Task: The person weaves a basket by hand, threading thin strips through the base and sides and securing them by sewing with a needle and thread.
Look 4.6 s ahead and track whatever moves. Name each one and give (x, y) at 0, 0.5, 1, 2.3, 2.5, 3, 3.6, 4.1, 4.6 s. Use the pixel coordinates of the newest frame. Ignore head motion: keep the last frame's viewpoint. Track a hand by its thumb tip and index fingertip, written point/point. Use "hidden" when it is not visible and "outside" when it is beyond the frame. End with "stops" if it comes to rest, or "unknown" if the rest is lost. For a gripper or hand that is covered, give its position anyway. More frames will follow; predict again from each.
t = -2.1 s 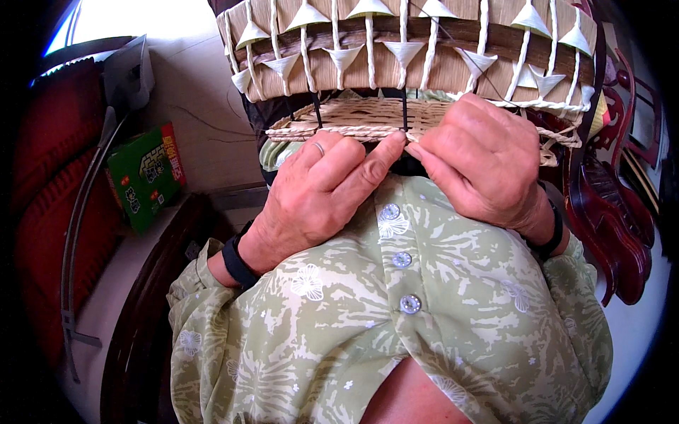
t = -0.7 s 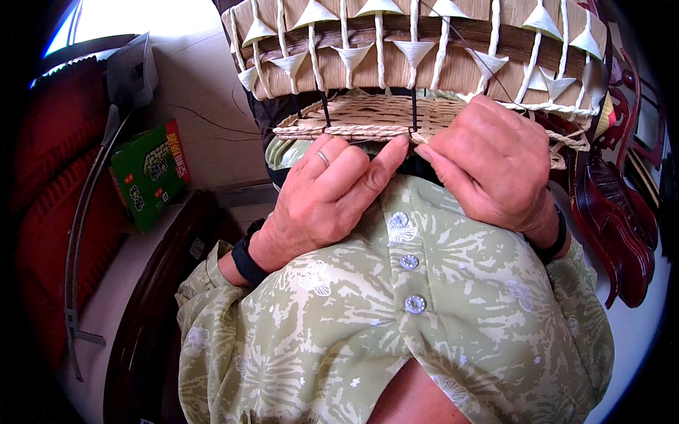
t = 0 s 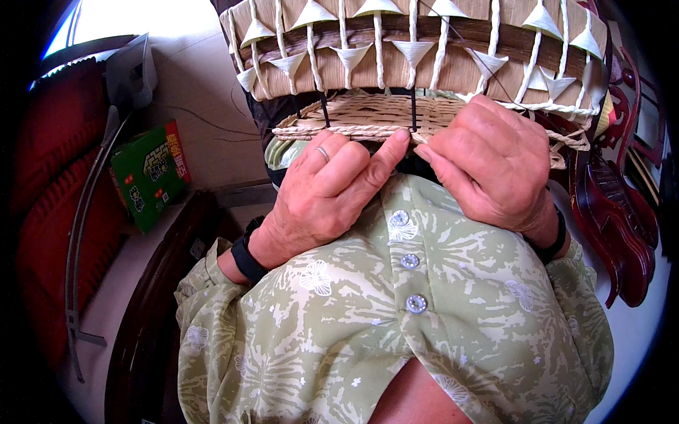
woven straw basket: (416, 64) (417, 62) (417, 69) (417, 69) (422, 58) (457, 60) (467, 45) (458, 11) (422, 42)
twisted straw cords: (421, 138) (422, 136) (422, 140) (415, 150) (415, 142) (480, 138) (485, 128) (477, 105) (552, 119)
left hand: (363, 175)/(404, 135) (369, 177)/(409, 133) (369, 177)/(407, 132) (380, 159)/(392, 137) (347, 120)/(358, 111) (258, 92)/(293, 96) (146, 99)/(165, 77) (432, 111)/(455, 87) (413, 110)/(416, 103)
right hand: (439, 156)/(445, 146) (440, 152)/(447, 143) (438, 153)/(448, 146) (436, 167)/(450, 165) (443, 165)/(452, 154) (506, 147)/(527, 145) (509, 141)/(527, 136) (502, 122)/(527, 108) (651, 128)/(644, 112)

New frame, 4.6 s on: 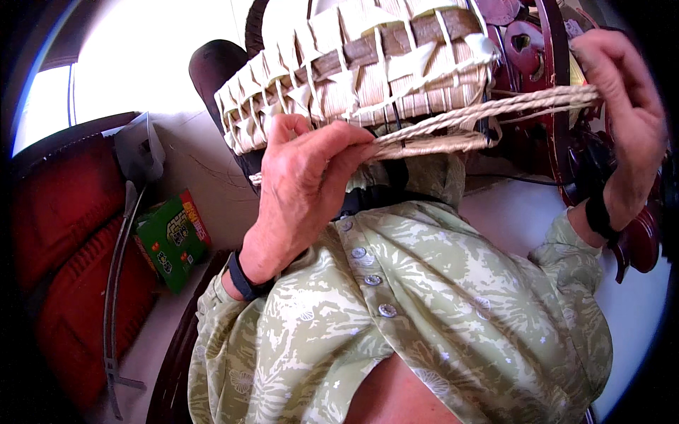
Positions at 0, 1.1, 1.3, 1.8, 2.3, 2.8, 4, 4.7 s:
woven straw basket: (355, 90) (367, 87) (357, 69) (358, 79) (360, 77) (366, 72) (363, 77) (362, 79)
needle with dark thread: hidden hidden hidden (386, 102) (383, 103) (546, 20) (361, 113) (367, 116)
twisted straw cords: (483, 110) (460, 116) (486, 93) (418, 133) (421, 129) (451, 115) (412, 131) hidden
left hand: (364, 150)/(365, 144) (392, 168)/(393, 148) (392, 157)/(391, 143) (398, 144)/(394, 140) (395, 144)/(394, 138) (391, 147)/(390, 141) (391, 127)/(394, 135) (394, 133)/(391, 136)
right hand: (593, 60)/(581, 48) (370, 256)/(386, 239) (328, 198)/(353, 185) (429, 106)/(446, 92) (443, 104)/(456, 89) (507, 32)/(524, 49) (431, 134)/(436, 117) (423, 147)/(413, 129)

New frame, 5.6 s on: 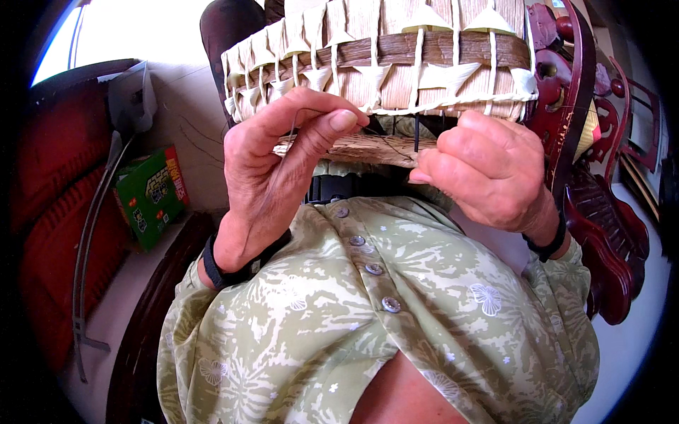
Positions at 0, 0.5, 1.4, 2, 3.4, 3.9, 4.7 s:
woven straw basket: (380, 74) (394, 84) (384, 92) (381, 86) (392, 102) (399, 104) (398, 107)
needle with dark thread: (366, 129) (359, 255) (419, 174) (456, 183) (362, 187) (400, 165) (430, 177)
twisted straw cords: (414, 159) hidden hidden hidden (415, 185) (423, 188) (439, 193)
left hand: (354, 126)/(356, 115) (393, 174)/(418, 157) (398, 177)/(411, 164) (417, 182)/(426, 172) (338, 182)/(330, 186) (379, 163)/(385, 154) (416, 182)/(423, 178)
right hand: (428, 176)/(436, 160) (437, 183)/(447, 169) (446, 197)/(444, 186) (446, 197)/(446, 184) (449, 212)/(445, 193) (453, 212)/(453, 199) (465, 194)/(461, 173)

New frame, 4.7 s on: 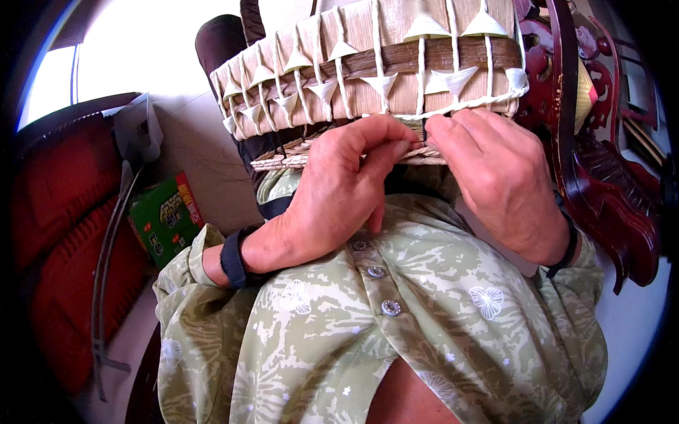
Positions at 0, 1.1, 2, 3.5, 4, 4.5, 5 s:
woven straw basket: (371, 83) (363, 82) (364, 70) (341, 37) (341, 37) (374, 52) (347, 65)
needle with dark thread: (416, 143) (412, 151) hidden (391, 93) (383, 93) (338, 23) (341, 147)
twisted straw cords: (424, 153) (417, 157) hidden (407, 113) (401, 114) (410, 113) (409, 123)
left hand: (402, 148)/(410, 146) (391, 159)/(391, 144) (417, 145)/(429, 129) (370, 86)/(379, 91) (365, 58)/(376, 100) (295, 16)/(310, 40) (270, 170)/(287, 206)
right hand: (451, 151)/(440, 128) (449, 155)/(449, 142) (449, 149)/(456, 143) (435, 116)/(445, 98) (427, 112)/(440, 104) (434, 113)/(423, 81) (413, 136)/(409, 101)

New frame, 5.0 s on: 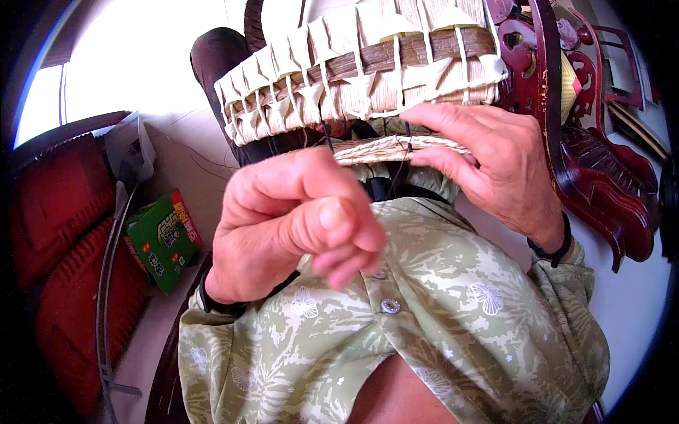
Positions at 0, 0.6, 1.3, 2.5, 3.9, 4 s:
woven straw basket: (363, 85) (359, 104) (365, 86) (342, 91) (367, 100) (366, 100)
needle with dark thread: (395, 182) (329, 195) (393, 148) (380, 139) hidden hidden
twisted straw cords: (424, 141) (406, 173) (413, 151) (406, 138) (424, 161) (423, 160)
left hand: (336, 210)/(339, 236) (278, 177)/(293, 194) (368, 151)/(372, 142) (354, 154)/(362, 147) (408, 201)/(392, 208) (409, 205)/(392, 212)
right hand: (428, 153)/(424, 121) (421, 181)/(431, 167) (434, 151)/(449, 144) (438, 140)/(425, 121) (440, 152)/(436, 146) (439, 151)/(436, 146)

